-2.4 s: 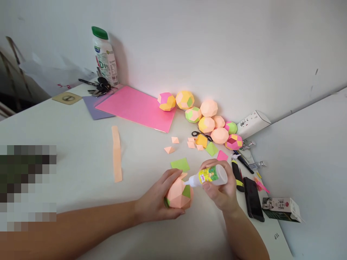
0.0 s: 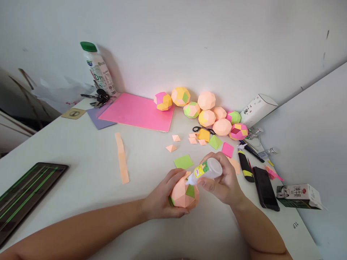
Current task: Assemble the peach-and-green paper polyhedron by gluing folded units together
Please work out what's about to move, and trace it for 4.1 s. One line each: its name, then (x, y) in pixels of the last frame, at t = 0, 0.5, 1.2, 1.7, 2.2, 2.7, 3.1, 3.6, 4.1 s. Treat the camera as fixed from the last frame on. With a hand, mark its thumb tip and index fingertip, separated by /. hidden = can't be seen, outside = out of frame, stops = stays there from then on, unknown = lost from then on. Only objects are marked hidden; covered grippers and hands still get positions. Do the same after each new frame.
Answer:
unfinished peach-and-green paper polyhedron: (184, 192) (184, 192) (184, 192) (185, 193) (187, 201) (188, 205) (190, 206) stops
small glue bottle with yellow-green label: (205, 170) (205, 173) (204, 174) (203, 175) (221, 157) (214, 171) (218, 170) stops
left hand: (187, 212)/(189, 173) (188, 212)/(190, 173) (188, 212)/(190, 174) (188, 212)/(190, 173) (184, 232)/(187, 180) (183, 235)/(187, 182) (186, 233)/(192, 187) (188, 233)/(195, 187) (187, 234)/(196, 187)
right hand: (198, 180)/(209, 171) (197, 184)/(209, 174) (196, 185)/(209, 175) (195, 191)/(208, 176) (221, 158)/(225, 154) (211, 173)/(209, 166) (216, 185)/(212, 188) (197, 202)/(193, 200) (198, 206)/(195, 197)

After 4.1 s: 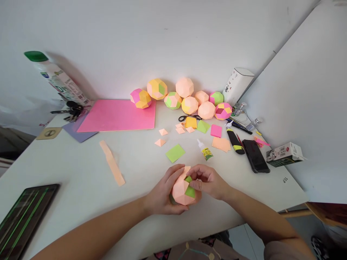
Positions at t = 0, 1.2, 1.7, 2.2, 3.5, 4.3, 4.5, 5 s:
unfinished peach-and-green paper polyhedron: (186, 187) (185, 186) (185, 187) (187, 189) (184, 185) (185, 177) stops
left hand: (187, 210)/(186, 169) (187, 211)/(186, 169) (187, 212)/(185, 169) (189, 212)/(186, 171) (186, 200)/(183, 169) (187, 199)/(180, 159) (186, 198)/(178, 159) (185, 198)/(182, 161)
right hand: (190, 184)/(187, 178) (192, 183)/(192, 184) (193, 183)/(192, 185) (188, 186)/(186, 183) (190, 180)/(189, 174) (188, 194)/(184, 193) stops

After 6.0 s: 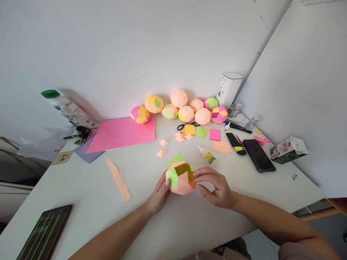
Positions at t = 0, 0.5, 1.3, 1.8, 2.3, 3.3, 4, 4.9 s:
unfinished peach-and-green paper polyhedron: (181, 178) (185, 181) (186, 188) (184, 183) (184, 185) (184, 186) (179, 177) (177, 181)
small glue bottle with yellow-green label: (208, 155) (208, 155) (208, 155) (208, 155) (208, 155) (208, 155) (207, 155) (203, 146)
left hand: (167, 179)/(178, 167) (179, 190)/(181, 168) (186, 210)/(181, 169) (182, 202)/(178, 166) (182, 200)/(181, 167) (184, 207)/(182, 168) (172, 180)/(184, 169) (170, 176)/(186, 167)
right hand: (200, 186)/(195, 183) (198, 185)/(193, 180) (195, 193)/(197, 199) (196, 191)/(193, 196) (193, 194)/(195, 197) (192, 195)/(197, 198) (202, 162)/(203, 152) (202, 156)/(202, 136)

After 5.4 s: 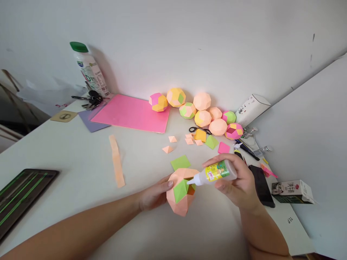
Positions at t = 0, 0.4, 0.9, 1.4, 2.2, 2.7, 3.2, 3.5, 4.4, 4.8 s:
small glue bottle with yellow-green label: (215, 173) (211, 172) (211, 180) (215, 189) (217, 200) hidden hidden hidden (214, 166) (210, 170)
left hand: (177, 180)/(195, 178) (177, 181)/(196, 179) (179, 184)/(197, 180) (179, 186)/(195, 181) (180, 187)/(197, 182) (178, 188)/(195, 183) (179, 186)/(195, 185) (178, 187)/(194, 185) (173, 175)/(191, 179) (176, 181)/(193, 180)
right hand: (215, 183)/(216, 161) (213, 186)/(213, 163) (211, 192)/(210, 169) (211, 196)/(210, 172) (209, 198)/(210, 174) (211, 190)/(211, 171) (210, 183)/(210, 166) (209, 180)/(210, 165) (209, 165)/(220, 170) (205, 163)/(209, 167)

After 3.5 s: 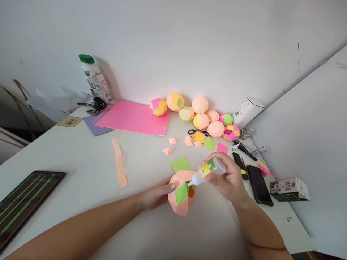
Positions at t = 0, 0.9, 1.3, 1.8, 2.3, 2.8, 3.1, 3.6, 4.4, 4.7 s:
unfinished peach-and-green paper polyhedron: (182, 192) (180, 187) (180, 189) (181, 195) (183, 202) (183, 200) (183, 201) (184, 204) stops
small folded peach paper unit: (198, 144) (198, 144) (198, 144) (197, 144) (190, 172) (186, 172) (189, 172) (189, 174) stops
left hand: (178, 184)/(193, 183) (173, 174)/(191, 178) (176, 178)/(192, 179) (177, 191)/(193, 185) (177, 203)/(192, 178) (179, 201)/(193, 177) (178, 204)/(193, 181) (177, 213)/(193, 182) (177, 216)/(193, 184) (178, 217)/(194, 184)
right hand: (205, 175)/(206, 162) (207, 165)/(218, 169) (203, 164)/(207, 167) (195, 140)/(197, 137) (191, 173)/(191, 176) (189, 178)/(186, 179) (203, 165)/(202, 165) (205, 168)/(205, 159) (205, 178)/(202, 162) (207, 177)/(208, 165)

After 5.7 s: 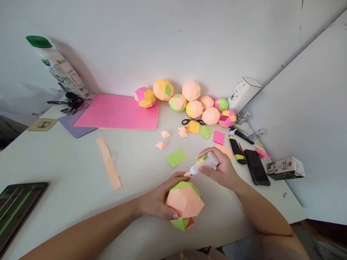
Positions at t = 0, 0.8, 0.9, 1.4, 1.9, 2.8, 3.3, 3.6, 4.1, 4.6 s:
small glue bottle with yellow-green label: (204, 163) (203, 167) (203, 167) (200, 167) (200, 166) (199, 168) (198, 167) (199, 167) (204, 163) (211, 153)
right hand: (197, 169)/(200, 159) (191, 175)/(199, 165) (190, 175)/(199, 166) (189, 174)/(198, 166) (189, 173)/(197, 166) (187, 174)/(197, 166) (188, 173)/(196, 166) (188, 172)/(197, 165) (193, 168)/(201, 163) (212, 151)/(218, 155)

